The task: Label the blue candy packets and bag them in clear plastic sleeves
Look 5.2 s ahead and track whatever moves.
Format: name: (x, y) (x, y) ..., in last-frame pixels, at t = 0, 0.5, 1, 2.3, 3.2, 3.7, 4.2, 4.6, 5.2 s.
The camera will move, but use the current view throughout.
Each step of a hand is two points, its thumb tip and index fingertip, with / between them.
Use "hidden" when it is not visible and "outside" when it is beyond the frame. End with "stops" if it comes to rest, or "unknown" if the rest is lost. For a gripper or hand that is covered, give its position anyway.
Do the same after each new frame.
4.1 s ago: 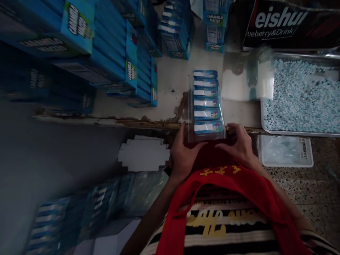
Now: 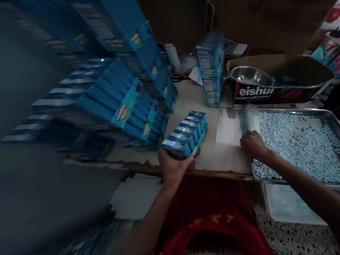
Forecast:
pack of blue candy packets: hidden (198, 164) (195, 186) (193, 177) (189, 178) (191, 177) (192, 177) (197, 181) (197, 181)
clear plastic sleeve: hidden hidden (221, 99) (190, 132) (187, 124) (189, 123) (193, 126) (195, 126) (197, 128)
right hand: (243, 144)/(243, 146) (240, 142)/(244, 140) (213, 123)/(218, 127) (210, 152)/(210, 157) (206, 155)/(208, 162) (210, 157)/(208, 164) (210, 169)/(206, 169) (212, 167)/(209, 166) (215, 162)/(212, 164)

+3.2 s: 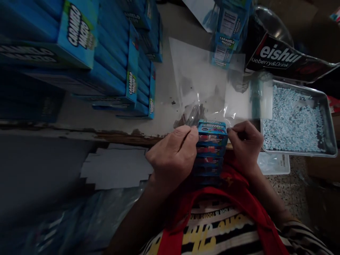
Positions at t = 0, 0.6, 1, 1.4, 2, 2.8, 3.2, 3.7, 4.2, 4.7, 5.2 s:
pack of blue candy packets: (210, 151) (212, 149) (214, 150) (213, 153) (210, 153) (207, 151) (206, 156) (208, 139) (212, 122) (218, 128) (213, 128)
clear plastic sleeve: (206, 85) (209, 84) (215, 89) (210, 90) (208, 93) (212, 114) (206, 141) (208, 139) (212, 127) (218, 133) (213, 133)
left hand: (193, 137)/(198, 129) (196, 137)/(202, 130) (199, 137)/(205, 132) (195, 137)/(189, 134) (196, 136)/(194, 132) (193, 144)/(192, 145) (194, 178)/(194, 177) (203, 170)/(195, 154) (208, 155)/(194, 138) (175, 143)/(168, 121) (204, 83)/(201, 95)
right hand: (230, 128)/(232, 135) (233, 130)/(232, 137) (233, 142)/(231, 142) (230, 140)/(228, 139) (231, 135)/(230, 137) (222, 146)/(223, 150) (224, 176)/(228, 178) (221, 171)/(227, 152) (221, 153)/(223, 140) (247, 156)/(246, 137) (225, 88)/(224, 100)

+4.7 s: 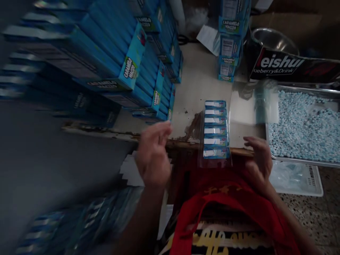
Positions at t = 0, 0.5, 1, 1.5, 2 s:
left hand: (177, 140)/(176, 124) (206, 94)/(206, 104) (207, 90)/(207, 102) (197, 95)/(199, 93) (208, 163)/(196, 151)
right hand: (244, 157)/(244, 138) (225, 96)/(227, 106) (226, 91)/(226, 103) (234, 96)/(235, 95) (228, 163)/(233, 149)

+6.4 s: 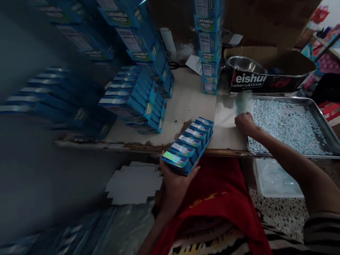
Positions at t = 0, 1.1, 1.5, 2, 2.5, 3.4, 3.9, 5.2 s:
pack of blue candy packets: (189, 145) (200, 161) (200, 161) (196, 159) (195, 157) (197, 162) (193, 156) (191, 155)
clear plastic sleeve: hidden (198, 109) (199, 113) (191, 112) (184, 104) (194, 116) (188, 104) (182, 103)
left hand: (199, 168)/(166, 149) (175, 157)/(177, 154) (188, 127)/(190, 130) (183, 133)/(186, 136) (182, 128)/(183, 132) (188, 135)/(190, 135) (179, 131)/(183, 133) (170, 134)/(172, 139)
right hand: (238, 124)/(237, 125) (204, 123)/(203, 127) (202, 128)/(202, 130) (210, 133)/(210, 137) (211, 131)/(209, 132) (211, 135)/(210, 139) (208, 132)/(206, 136) (202, 133)/(200, 140)

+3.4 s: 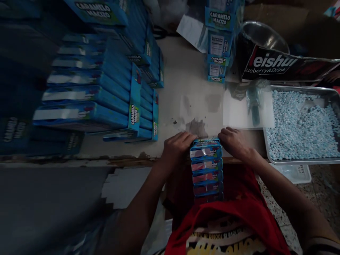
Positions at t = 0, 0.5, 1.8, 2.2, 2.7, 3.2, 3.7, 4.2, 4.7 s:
pack of blue candy packets: (207, 169) (206, 169) (206, 171) (205, 169) (203, 170) (200, 170) (199, 171) (199, 171) (201, 170)
clear plastic sleeve: (201, 113) (197, 103) (191, 106) (183, 104) (178, 103) (169, 104) (171, 107) (176, 108) (193, 111)
left hand: (195, 141)/(197, 139) (188, 144)/(193, 144) (177, 151)/(180, 156) (181, 167)/(180, 167) (180, 154)/(172, 155) (187, 162)/(182, 155) (185, 160)/(182, 154) (183, 160)/(176, 161) (185, 162)/(182, 162)
right hand: (222, 138)/(220, 142) (224, 140)/(221, 145) (223, 150)/(219, 156) (223, 156)/(218, 156) (218, 152)/(214, 156) (217, 155)/(213, 157) (217, 148)/(213, 152) (219, 151)/(220, 159) (216, 158)/(220, 165)

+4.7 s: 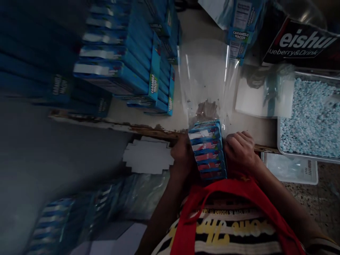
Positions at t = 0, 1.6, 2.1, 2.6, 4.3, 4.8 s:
pack of blue candy packets: (208, 151) (210, 152) (223, 153) (220, 151) (229, 120) (230, 118)
clear plastic sleeve: (207, 91) (205, 106) (229, 125) (221, 135) (228, 121) (229, 120)
right hand: (224, 139)/(227, 147) (230, 148)/(229, 151) (239, 164)/(238, 164) (236, 176)/(236, 159) (234, 153)/(236, 140) (240, 154)/(237, 143)

